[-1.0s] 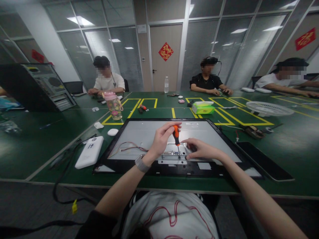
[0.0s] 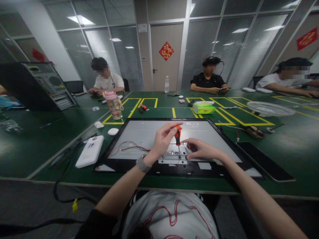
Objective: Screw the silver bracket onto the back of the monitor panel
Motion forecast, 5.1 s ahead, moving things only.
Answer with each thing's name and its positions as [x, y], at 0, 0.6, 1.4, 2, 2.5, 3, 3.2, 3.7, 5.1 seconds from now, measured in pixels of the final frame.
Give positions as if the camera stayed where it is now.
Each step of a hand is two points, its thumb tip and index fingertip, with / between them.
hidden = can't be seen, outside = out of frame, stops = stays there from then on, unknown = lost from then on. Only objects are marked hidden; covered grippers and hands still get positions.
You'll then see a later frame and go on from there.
left hand: [178, 128]/[183, 126] [179, 132]/[184, 128] [176, 130]/[184, 124] [178, 131]/[184, 125] [180, 132]/[184, 123] [179, 132]/[184, 121] [181, 134]/[184, 123] [181, 133]/[185, 126] [177, 130]/[182, 123]

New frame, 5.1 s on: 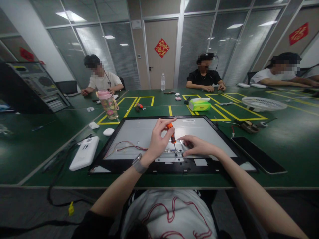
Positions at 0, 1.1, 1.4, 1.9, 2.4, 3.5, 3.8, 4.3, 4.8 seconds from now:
orange and black screwdriver: [173, 137] [172, 137] [173, 137] [174, 139] [173, 139] [172, 139] [173, 140] [175, 138] [163, 133]
left hand: [173, 128]/[177, 121] [169, 125]/[176, 120] [172, 126]/[178, 123] [177, 130]/[178, 127] [177, 129]/[179, 127] [173, 125]/[178, 127] [175, 128]/[179, 127] [179, 132]/[182, 121] [169, 128]/[164, 118]

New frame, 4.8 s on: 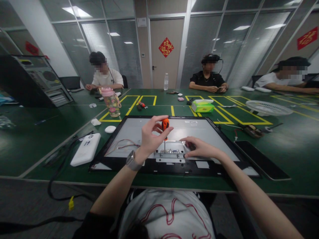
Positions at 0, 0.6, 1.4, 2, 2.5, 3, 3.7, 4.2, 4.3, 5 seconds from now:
orange and black screwdriver: [165, 133] [163, 135] stops
left hand: [172, 128]/[167, 118] [170, 130]/[166, 122] [165, 126]/[166, 124] [166, 125]/[168, 124] [160, 122]/[168, 120] [161, 122]/[168, 122] [163, 123]/[168, 123] [166, 125]/[168, 125] [164, 123]/[169, 124] [166, 125]/[170, 124]

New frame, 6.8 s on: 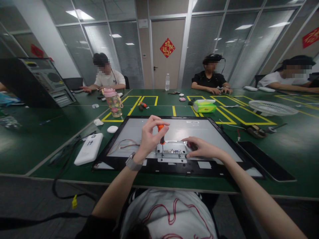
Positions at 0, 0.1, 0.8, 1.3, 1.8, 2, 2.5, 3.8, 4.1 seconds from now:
orange and black screwdriver: [162, 138] [162, 138] [161, 138] [163, 137] [163, 137] [163, 138] [161, 138] [173, 138] [176, 141]
left hand: [166, 126]/[169, 126] [164, 125]/[170, 124] [170, 129]/[169, 126] [165, 124]/[170, 122] [163, 122]/[169, 121] [167, 126]/[169, 125] [167, 126]/[168, 126] [175, 131]/[174, 124] [179, 136]/[183, 131]

